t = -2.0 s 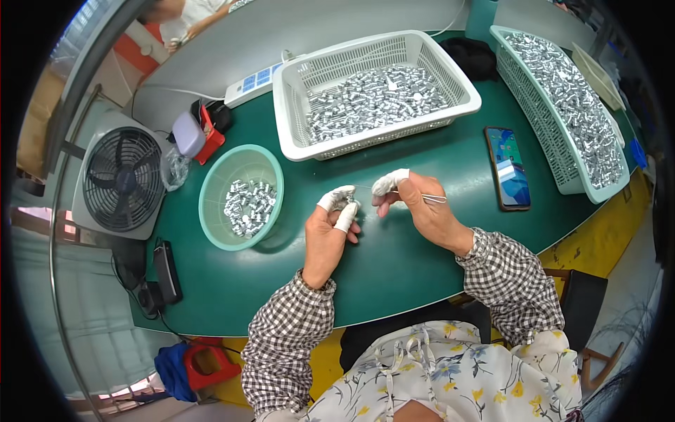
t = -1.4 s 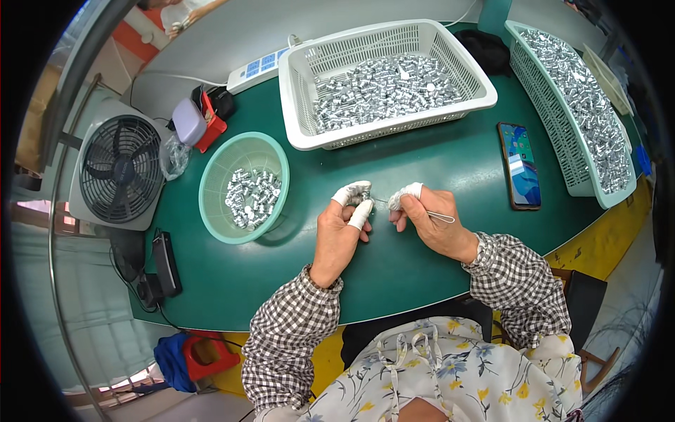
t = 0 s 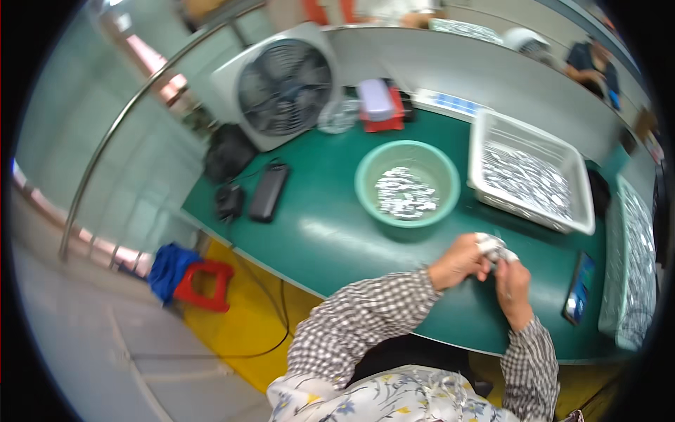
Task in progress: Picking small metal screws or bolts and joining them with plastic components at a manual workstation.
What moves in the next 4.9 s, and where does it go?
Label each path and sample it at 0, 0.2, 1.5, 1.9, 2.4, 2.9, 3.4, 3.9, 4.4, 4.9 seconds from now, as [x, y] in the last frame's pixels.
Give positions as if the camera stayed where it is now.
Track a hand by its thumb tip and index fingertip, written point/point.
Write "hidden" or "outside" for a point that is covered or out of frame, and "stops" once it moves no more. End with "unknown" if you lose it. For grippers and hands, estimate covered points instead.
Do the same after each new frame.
thin metal hand tool: [504, 269] [499, 266] [460, 247] [457, 256] [455, 261] [462, 261] [499, 253] [522, 243] [501, 258] [496, 257]
left hand: [495, 241]/[499, 249] [475, 232]/[486, 239] [458, 225]/[466, 236] [458, 225]/[467, 237] [458, 222]/[467, 233] [464, 220]/[474, 231] [480, 231]/[485, 242] [476, 224]/[484, 228] [464, 227]/[475, 230] [470, 229]/[478, 235]
right hand: [499, 264]/[499, 256] [482, 260]/[481, 260] [456, 259]/[464, 258] [455, 259]/[464, 259] [452, 266]/[460, 263] [462, 261]/[469, 263] [491, 247]/[492, 248] [520, 242]/[509, 239] [499, 257]/[493, 251] [493, 250]/[491, 245]

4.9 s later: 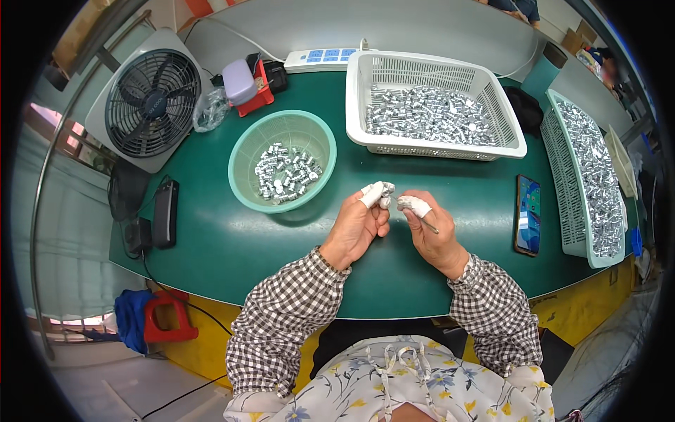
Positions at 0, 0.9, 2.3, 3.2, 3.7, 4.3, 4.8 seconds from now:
thin metal hand tool: [415, 213] [436, 183] [436, 191] [436, 214] [438, 213] [417, 218] [381, 215]
small silver metal part: hidden hidden hidden [395, 193] [396, 193] [377, 193] [374, 196]
left hand: [377, 188]/[390, 192] [392, 174]/[390, 171] [286, 149]/[286, 141] [389, 195]/[396, 184] [390, 197]/[396, 186] [372, 185]/[381, 180] [366, 185]/[380, 197]
right hand: [409, 206]/[405, 200] [433, 180]/[425, 190] [422, 186]/[423, 185] [429, 206]/[420, 207] [429, 205]/[421, 204] [411, 213]/[405, 207] [379, 230]/[386, 224]

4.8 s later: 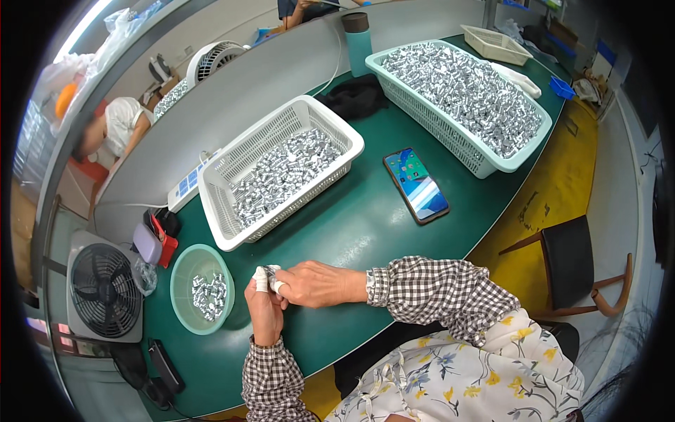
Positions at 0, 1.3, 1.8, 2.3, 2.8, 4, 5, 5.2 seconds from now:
thin metal hand tool: [283, 285] [278, 279] [291, 260] [289, 267] [281, 276] [280, 279] [288, 279] [286, 290]
left hand: [257, 272]/[276, 271] [263, 270]/[277, 264] [265, 268]/[279, 269] [263, 268]/[276, 263] [269, 268]/[282, 263] [261, 265]/[274, 261] stops
right hand: [289, 296]/[291, 288] [283, 292]/[285, 288] [283, 267]/[276, 276] [283, 277]/[283, 281] [286, 288]/[289, 287] stops

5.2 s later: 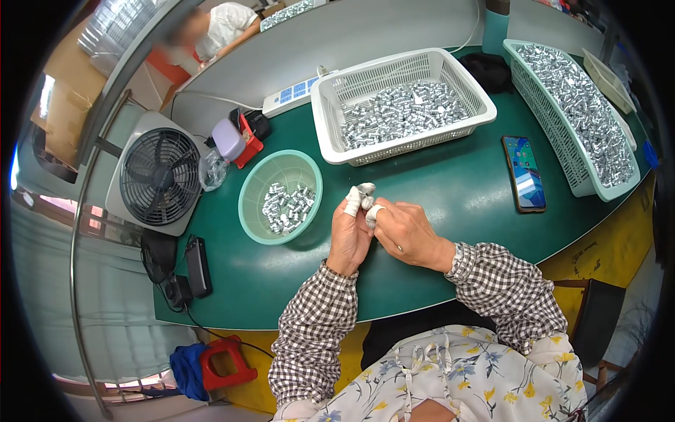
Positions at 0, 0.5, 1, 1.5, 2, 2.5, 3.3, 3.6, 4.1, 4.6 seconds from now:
thin metal hand tool: [380, 224] [374, 206] [378, 211] [387, 211] [394, 197] [405, 197] [388, 203] stops
right hand: [377, 227]/[386, 223] [375, 228]/[384, 227] [376, 227]/[387, 226] [382, 219]/[385, 218] [391, 200]/[386, 192] [392, 198]/[386, 195] [381, 210]/[380, 199] stops

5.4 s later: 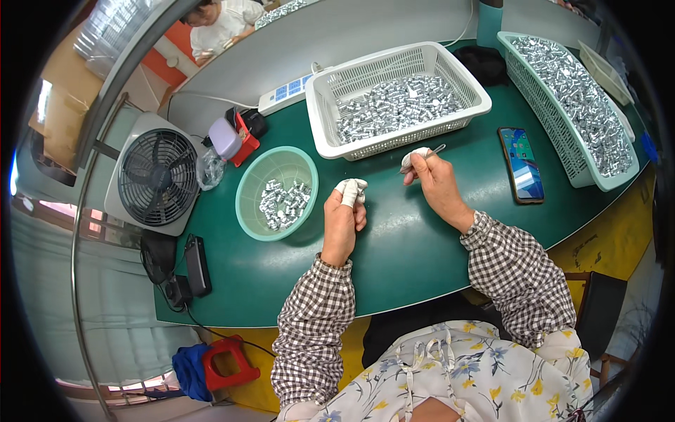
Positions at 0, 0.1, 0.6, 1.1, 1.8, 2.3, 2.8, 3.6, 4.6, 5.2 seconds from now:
thin metal hand tool: [423, 158] [426, 156] [413, 154] [412, 148] [410, 152] [429, 153] [443, 151] [429, 147] [417, 184] [427, 208]
small silver metal part: hidden hidden hidden hidden hidden hidden hidden hidden [358, 172] [380, 189]
left hand: [350, 184]/[361, 186] [352, 186]/[362, 187] [374, 175]/[369, 174] [383, 179]/[368, 176] [347, 197]/[338, 193] [331, 212]/[329, 213] [361, 181]/[360, 180] [395, 169]/[382, 166] [353, 174]/[363, 165] [372, 190]/[385, 182]
right hand: [413, 158]/[407, 170] [416, 155]/[410, 167] [412, 146]/[413, 157] [413, 140]/[414, 152] [413, 144]/[409, 155] [428, 150]/[424, 160] [434, 153]/[433, 162] [427, 143]/[428, 151] [410, 186]/[408, 180] [409, 209]/[408, 199]

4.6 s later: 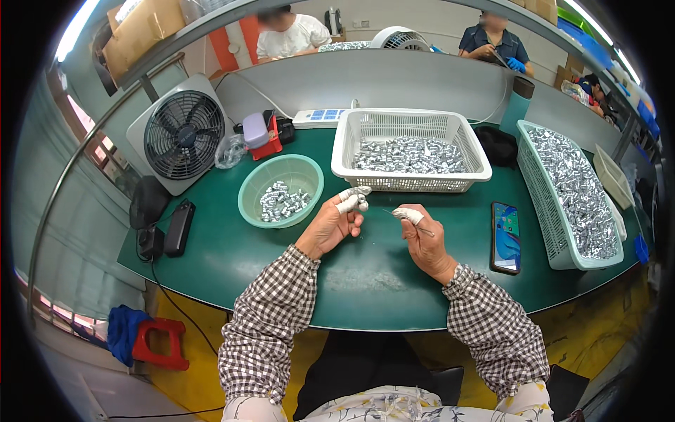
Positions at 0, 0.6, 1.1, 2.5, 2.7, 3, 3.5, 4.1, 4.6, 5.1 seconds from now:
thin metal hand tool: [407, 220] [409, 242] [403, 246] [404, 233] [404, 233] [409, 228] [410, 225] [396, 240] [418, 202] [420, 195]
small silver metal part: [360, 198] [373, 219] [375, 224] [377, 226] [375, 228] [374, 224] [377, 225] [375, 225] hidden hidden
left hand: [355, 198]/[366, 195] [367, 215]/[380, 214] [367, 220]/[380, 221] [373, 221]/[379, 230] [370, 220]/[376, 230] [369, 218]/[378, 226] [372, 221]/[380, 227] [370, 220]/[380, 226] [358, 210]/[365, 218] [384, 198]/[379, 193]
right hand: [400, 221]/[400, 215] [394, 238]/[395, 229] [392, 241]/[394, 234] [391, 233]/[393, 227] [390, 234]/[392, 229] [392, 234]/[394, 227] [391, 231]/[393, 224] [389, 230]/[390, 223] [412, 199]/[407, 211] [421, 188]/[417, 198]

